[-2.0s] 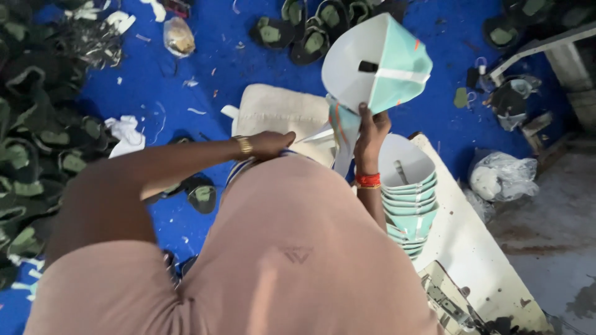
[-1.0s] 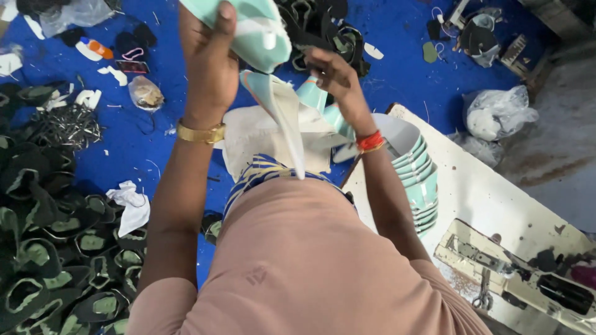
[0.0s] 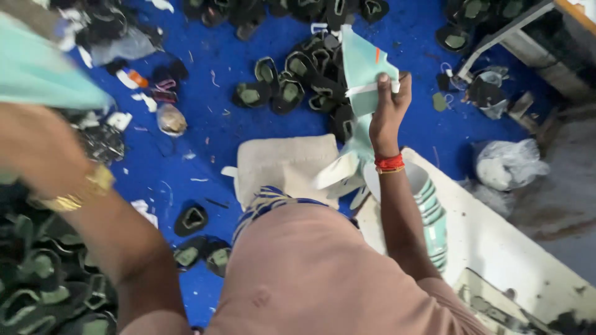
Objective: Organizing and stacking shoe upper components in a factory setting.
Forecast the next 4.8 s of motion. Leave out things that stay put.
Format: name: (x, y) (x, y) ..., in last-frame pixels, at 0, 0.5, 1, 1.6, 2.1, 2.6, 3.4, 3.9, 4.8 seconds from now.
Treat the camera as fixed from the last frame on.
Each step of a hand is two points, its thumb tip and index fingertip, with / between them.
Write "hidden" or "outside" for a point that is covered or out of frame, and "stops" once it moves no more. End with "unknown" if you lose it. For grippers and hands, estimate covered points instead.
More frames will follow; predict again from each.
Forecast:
stack of mint shoe uppers: (42, 65) (193, 48) (223, 52) (130, 45) (70, 78) (43, 92) (215, 73) (203, 47) (165, 21)
mint shoe upper: (366, 73) (274, 55) hidden hidden hidden hidden hidden hidden hidden
mint shoe upper: hidden (302, 131) (298, 132) (245, 146) (185, 114) (270, 98) hidden hidden hidden
left hand: (130, 52)/(67, 41) (223, 61)/(218, 44) (227, 59)/(207, 34) (118, 60)/(88, 31) (61, 105)/(23, 86) (135, 92)/(54, 73) (256, 69)/(241, 56) (218, 47)/(197, 26) (155, 25)/(142, 1)
right hand: (384, 70)/(387, 76) (313, 55)/(311, 66) (303, 62)/(293, 48) (241, 149)/(231, 137) (213, 82)/(210, 71) (290, 81)/(298, 70) (275, 127)/(282, 76) (320, 94)/(328, 93) (295, 115)/(296, 111)

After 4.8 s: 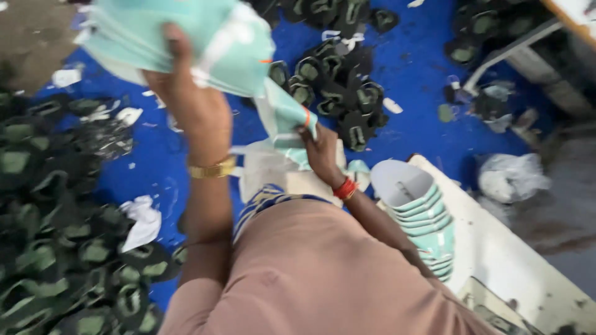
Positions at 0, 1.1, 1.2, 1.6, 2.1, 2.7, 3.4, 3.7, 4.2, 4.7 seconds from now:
stack of mint shoe uppers: (182, 42) (260, 93) (259, 91) (266, 71) (269, 77) (230, 57) (253, 93) (260, 95) (194, 69) (166, 66)
mint shoe upper: (287, 114) (292, 90) (291, 85) hidden hidden hidden hidden hidden hidden hidden
mint shoe upper: hidden hidden hidden (286, 148) (305, 140) (295, 120) (301, 94) (297, 94) hidden hidden
mint shoe upper: hidden hidden hidden hidden hidden hidden hidden hidden (279, 135) (258, 134)
left hand: (173, 46)/(160, 22) (268, 100)/(273, 88) (287, 107)/(286, 91) (278, 79)/(270, 60) (266, 67)/(267, 55) (191, 47)/(144, 29) (278, 102)/(271, 84) (297, 111)/(290, 92) (209, 75)/(184, 51) (153, 68)/(101, 47)
right hand: (300, 131)/(300, 127) (328, 87)/(327, 93) (333, 85)/(327, 89) (309, 119)/(302, 105) (309, 143)/(308, 132) (330, 128)/(334, 133) (327, 91)/(332, 97) (338, 91)/(329, 86) (293, 138)/(287, 129) (279, 145)/(287, 136)

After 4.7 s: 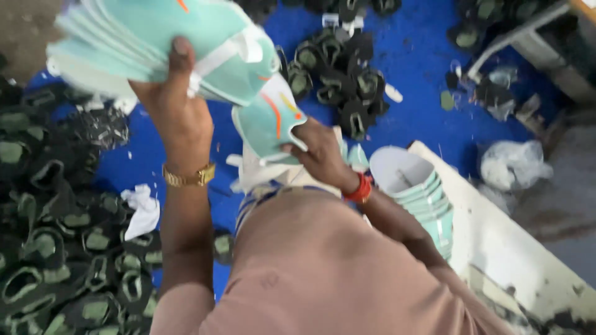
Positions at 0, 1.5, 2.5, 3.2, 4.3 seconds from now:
stack of mint shoe uppers: (172, 47) (216, 65) (180, 61) (234, 69) outside
mint shoe upper: hidden (286, 147) (341, 56) hidden hidden
mint shoe upper: hidden hidden (333, 125) (300, 121) (346, 93)
left hand: (158, 50)/(103, 24) (225, 82)/(203, 39) (220, 61)/(186, 37) (267, 69)/(235, 41) (85, 16)/outside
right hand: (292, 133)/(300, 123) (313, 129)/(303, 119) (363, 88)/(362, 82) (340, 97)/(346, 62) (361, 108)/(365, 104)

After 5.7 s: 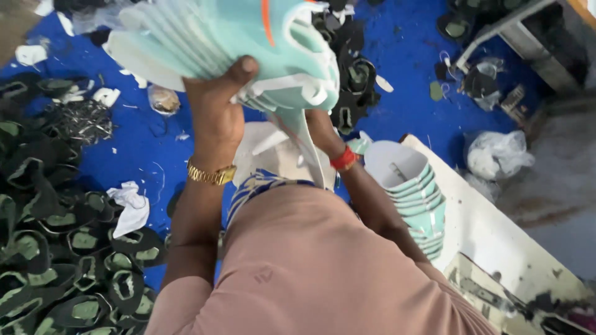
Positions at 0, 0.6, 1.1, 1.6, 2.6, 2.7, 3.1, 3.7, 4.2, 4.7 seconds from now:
stack of mint shoe uppers: (233, 51) (165, 12) (305, 53) (366, 142) (425, 172) (415, 176) stops
stack of mint shoe uppers: (300, 135) (306, 125) (306, 151) (284, 164) (325, 147) (338, 116) (305, 74) (202, 66) (205, 55) (151, 58)
mint shoe upper: hidden hidden hidden hidden hidden hidden hidden (282, 104) (267, 133) (319, 91)
left hand: (258, 67)/(234, 35) (136, 28)/outside (347, 65)/(331, 39) (394, 154)/(388, 136) (419, 148)/(418, 138) (405, 134)/(403, 131) (335, 130)/(324, 90) (241, 72)/(242, 60) (212, 69)/(194, 50) (175, 67)/(163, 64)
right hand: (286, 111)/(289, 89) (305, 103)/(296, 98) (298, 140)/(298, 128) (294, 166)/(294, 159) (325, 149)/(338, 139) (337, 134)/(350, 120) (328, 66)/(331, 26) (318, 116)/(326, 78) (286, 129)/(287, 116) (332, 110)/(332, 112)

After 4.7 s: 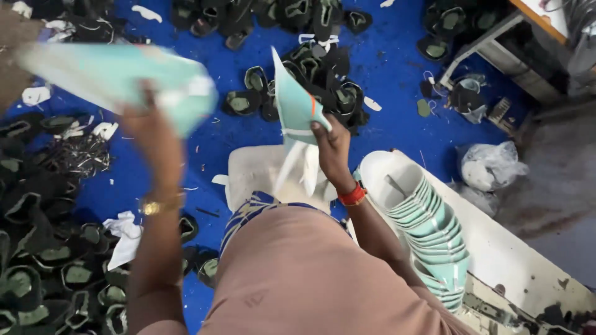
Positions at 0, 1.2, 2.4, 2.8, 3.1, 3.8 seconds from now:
stack of mint shoe uppers: (130, 79) (148, 80) (184, 108) (31, 88) (204, 112) (131, 111)
mint shoe upper: hidden hidden (269, 175) (289, 105) (243, 100) hidden
left hand: (152, 87)/(144, 84) (113, 99)/(100, 69) (170, 110)/(161, 73) (130, 95)/(108, 92) (210, 115)/(204, 100) (122, 132)/(87, 96)
right hand: (311, 120)/(312, 122) (286, 140)/(284, 135) (277, 158)/(272, 146) (315, 118)/(309, 113) (285, 109)/(284, 104) (278, 151)/(261, 115)

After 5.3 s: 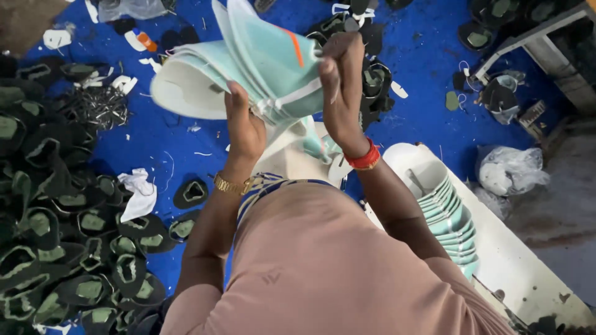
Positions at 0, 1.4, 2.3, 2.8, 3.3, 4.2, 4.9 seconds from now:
stack of mint shoe uppers: (237, 74) (236, 77) (215, 49) (234, 38) (203, 21) (258, 56) (253, 53)
mint shoe upper: hidden (316, 142) (325, 77) (323, 80) (303, 110) (336, 54) hidden
mint shoe upper: hidden hidden hidden hidden hidden (318, 144) (313, 125)
left hand: (254, 88)/(244, 63) (281, 87)/(268, 61) (259, 35)/(211, 8) (255, 24)/outside (226, 20)/outside (309, 88)/(294, 58) (273, 65)/(231, 21)
right hand: (320, 68)/(323, 62) (336, 68)/(346, 66) (291, 139)/(317, 88) (326, 101)/(335, 80) (334, 122)/(338, 114) (368, 75)/(371, 59) (324, 98)/(319, 79)

